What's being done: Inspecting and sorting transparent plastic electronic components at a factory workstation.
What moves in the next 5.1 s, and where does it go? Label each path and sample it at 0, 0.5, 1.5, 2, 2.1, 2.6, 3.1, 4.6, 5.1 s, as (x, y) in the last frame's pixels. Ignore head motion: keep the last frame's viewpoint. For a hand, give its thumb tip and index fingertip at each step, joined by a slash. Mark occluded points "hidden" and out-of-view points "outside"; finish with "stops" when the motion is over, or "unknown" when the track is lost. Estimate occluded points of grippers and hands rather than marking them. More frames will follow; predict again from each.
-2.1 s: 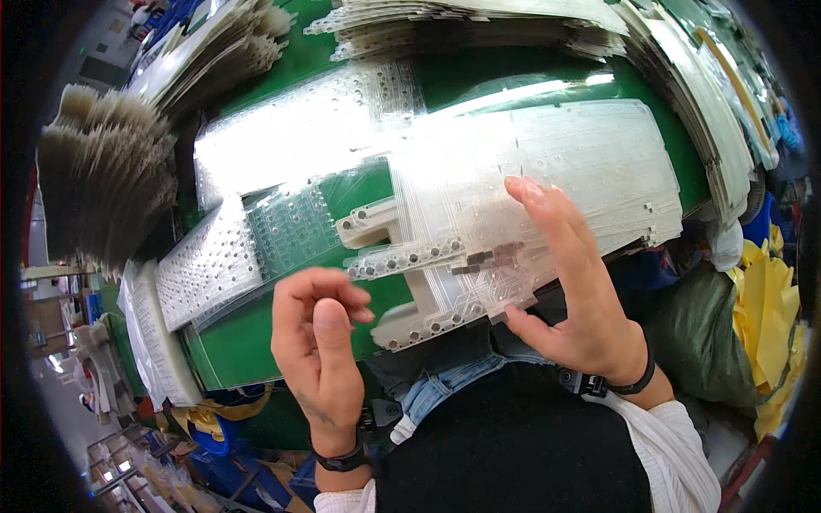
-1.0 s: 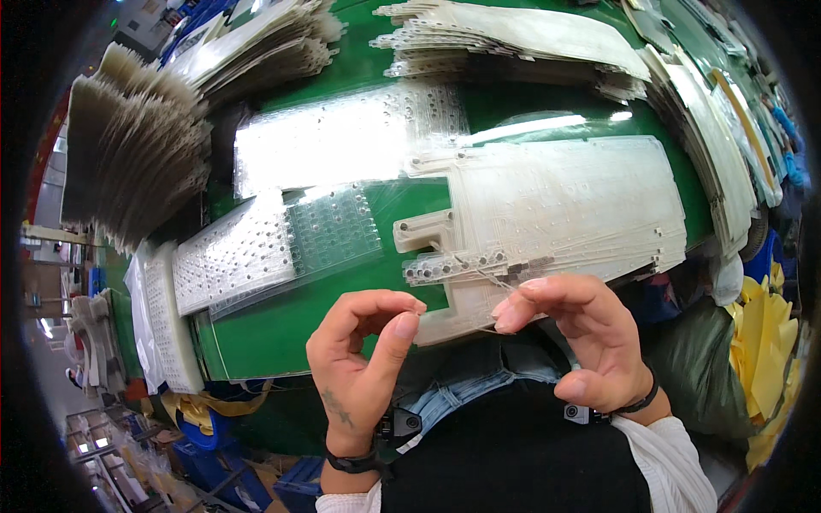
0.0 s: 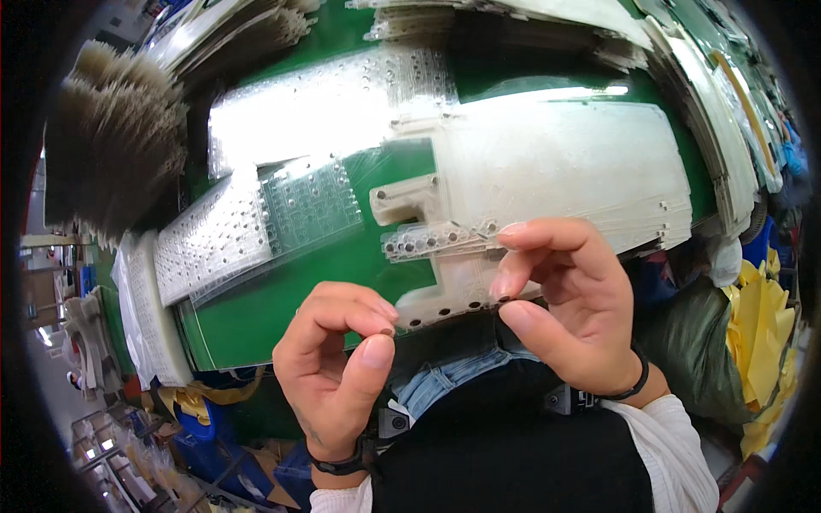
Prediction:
thin clear strip with metal dots: (468, 228) (474, 198) (480, 155) (483, 158) (479, 158) (514, 149) (549, 141) (445, 302) (444, 326)
translucent circuit membrane sheet: hidden hidden hidden hidden hidden (529, 217) (547, 224) (555, 181) hidden
left hand: (387, 339)/(377, 330) (406, 321)/(394, 326) (409, 321)/(397, 326) (402, 321)/(387, 325) (394, 312)/(372, 314) (382, 302)/(390, 292) (332, 274)/(371, 257) (393, 331)/(383, 320) (393, 355)/(383, 344)
right hand: (504, 316)/(501, 232) (494, 308)/(510, 212) (491, 304)/(509, 199) (495, 298)/(495, 207) (494, 303)/(496, 208) (491, 292)/(497, 192) (533, 293)/(556, 183) (512, 320)/(508, 244) (503, 316)/(512, 296)

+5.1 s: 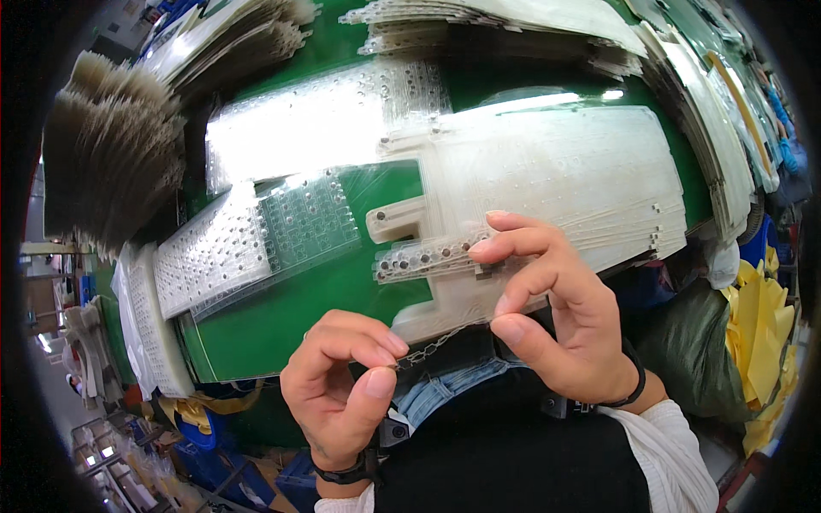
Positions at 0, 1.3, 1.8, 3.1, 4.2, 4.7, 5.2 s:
clear backing sheet with metal dots: (299, 224) (299, 224) (299, 224) (299, 224) (426, 253) (479, 294) (459, 297)
thin clear strip with metal dots: (439, 344) (443, 324) (441, 324) (445, 327) hidden hidden hidden
left hand: (390, 372)/(381, 361) (409, 333)/(395, 340) (408, 335)/(393, 340) (347, 297)/(371, 246) (454, 338)/(465, 305) (419, 301)/(385, 261) (389, 311)/(373, 295)
right hand: (496, 333)/(505, 313) (501, 314)/(505, 311) (491, 316)/(498, 313) (530, 306)/(531, 223) (474, 393)/(433, 221) (541, 290)/(462, 252) (591, 324)/(663, 224)

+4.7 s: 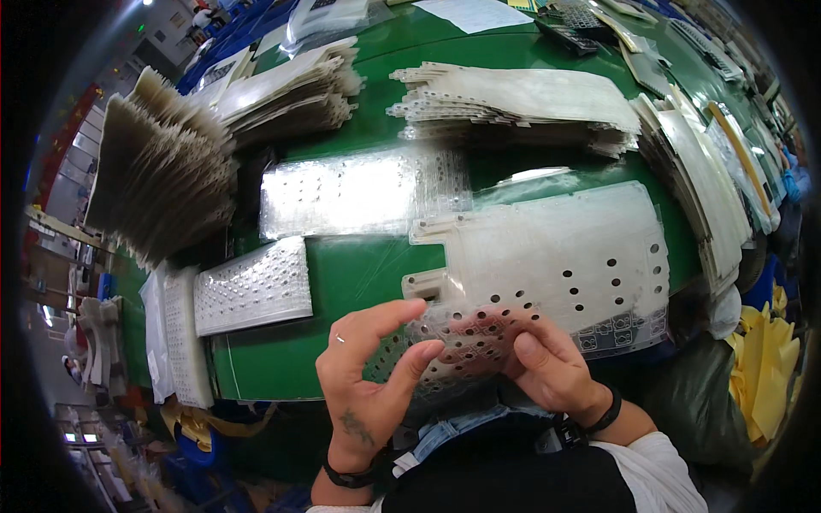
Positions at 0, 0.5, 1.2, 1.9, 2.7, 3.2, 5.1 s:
clear backing sheet with metal dots: (481, 340) (465, 342) (464, 360) (462, 369) (460, 350) (448, 365) (346, 268)
left hand: (437, 343)/(414, 311) (415, 347)/(405, 335) (419, 359)/(402, 354) (434, 368)/(420, 366) (416, 330)/(409, 329) (428, 350)/(417, 341) (268, 267)/(266, 249)
right hand: (527, 338)/(471, 309) (555, 358)/(592, 289) (511, 340)/(497, 280) (502, 349)/(485, 288) (513, 327)/(511, 320) (476, 340)/(443, 292) (534, 318)/(555, 217)

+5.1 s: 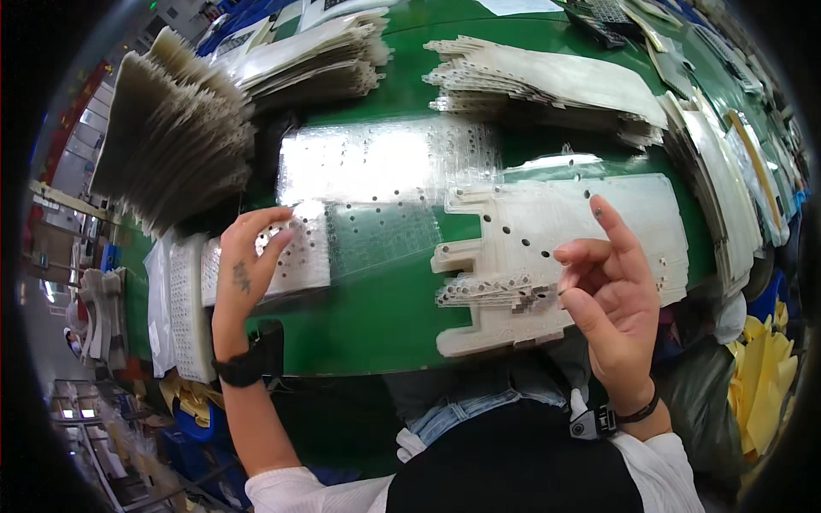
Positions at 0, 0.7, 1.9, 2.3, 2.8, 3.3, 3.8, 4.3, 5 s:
thin clear strip with metal dots: (520, 299) (509, 322) (478, 347) (478, 347) (476, 346) (478, 345) (490, 341) (476, 335) hidden
thin clear strip with metal dots: (525, 241) (510, 279) (507, 231) (506, 235) (494, 227) (511, 227) (527, 227) (571, 217) (502, 288)
thin clear strip with metal dots: (580, 177) (561, 208) (573, 211) (562, 211) (536, 217) (602, 217) (590, 222) (612, 223) (547, 249)
translucent circuit membrane sheet: hidden hidden hidden hidden hidden hidden (563, 277) (579, 267) (573, 237)
left hand: (285, 233)/(284, 215) (464, 332)/(458, 317) (448, 346)/(436, 351) (448, 345)/(436, 351) (446, 347)/(434, 351) (464, 341)/(442, 337) (453, 337)/(446, 330) (419, 297)/(434, 281) (450, 330)/(433, 293)
right hand: (571, 295)/(596, 195) (554, 328)/(577, 227) (518, 340)/(573, 239) (519, 338)/(565, 238) (516, 338)/(539, 248) (502, 342)/(574, 244) (514, 350)/(569, 252) (559, 331)/(606, 249) (571, 366)/(571, 266)

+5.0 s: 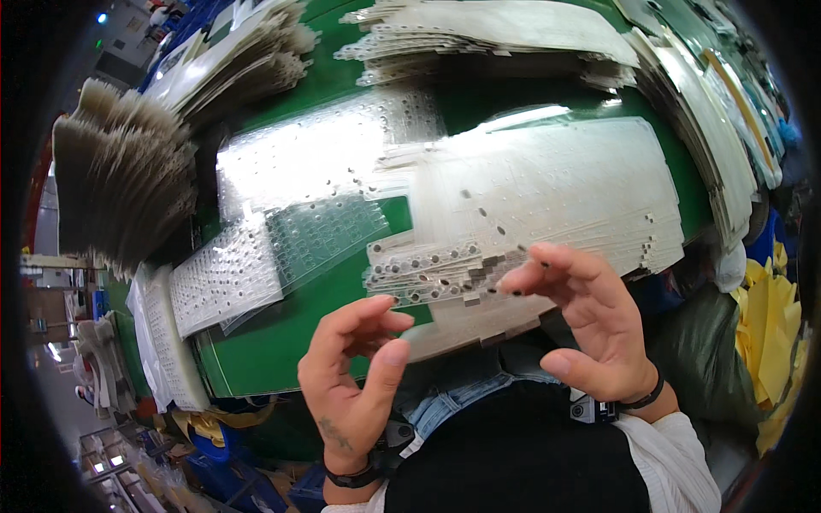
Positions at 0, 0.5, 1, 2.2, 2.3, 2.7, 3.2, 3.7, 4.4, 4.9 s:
thin clear strip with metal dots: (452, 285) (457, 350) (447, 357) (442, 347) stops
thin clear strip with metal dots: (500, 231) (476, 238) (453, 246) (474, 218) (473, 220) (474, 221) (469, 219) (465, 218) (497, 193) (521, 175)
translucent circuit membrane sheet: hidden hidden hidden hidden hidden hidden hidden hidden (522, 257) (539, 264)
left hand: (401, 340)/(376, 299) (402, 336)/(399, 327) (389, 376)/(386, 364) (405, 350)/(394, 357) (407, 350)/(394, 357) (410, 349)/(396, 358) (406, 349)/(394, 357) (396, 345)/(383, 355) (411, 337)/(405, 333) (341, 325)/(350, 267)
right hand: (546, 371)/(534, 249) (536, 403)/(508, 291) (499, 345)/(492, 261) (488, 339)/(496, 246) (489, 336)/(496, 244) (490, 334)/(495, 245) (486, 334)/(484, 253) (483, 337)/(478, 259) (493, 334)/(506, 229) (521, 319)/(533, 217)

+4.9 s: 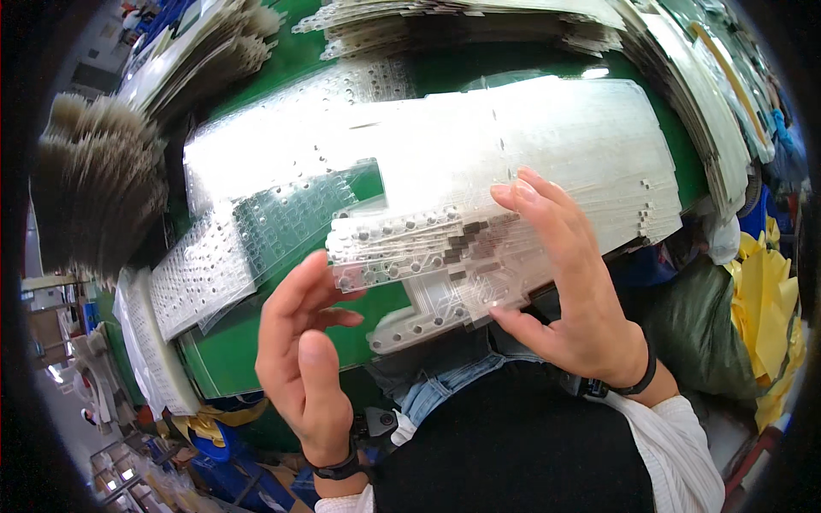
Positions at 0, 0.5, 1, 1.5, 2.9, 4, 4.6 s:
thin clear strip with metal dots: (500, 139) (494, 149) (465, 246) (429, 348) (435, 339) (436, 325) (433, 325)
translucent circuit membrane sheet: (526, 237) (524, 222) (519, 194) hidden hidden hidden hidden
left hand: (304, 319)/(316, 252) (327, 317)/(347, 262) (331, 325)/(326, 299) (369, 330)/(368, 321) (392, 350)/(379, 353) (401, 339)/(387, 345) (389, 322)/(363, 335)
right hand: (510, 299)/(516, 184) (498, 298)/(503, 197) (491, 301)/(494, 195) (518, 398)/(478, 349) (488, 330)/(499, 320) (492, 308)/(498, 304) (482, 311)/(496, 304)

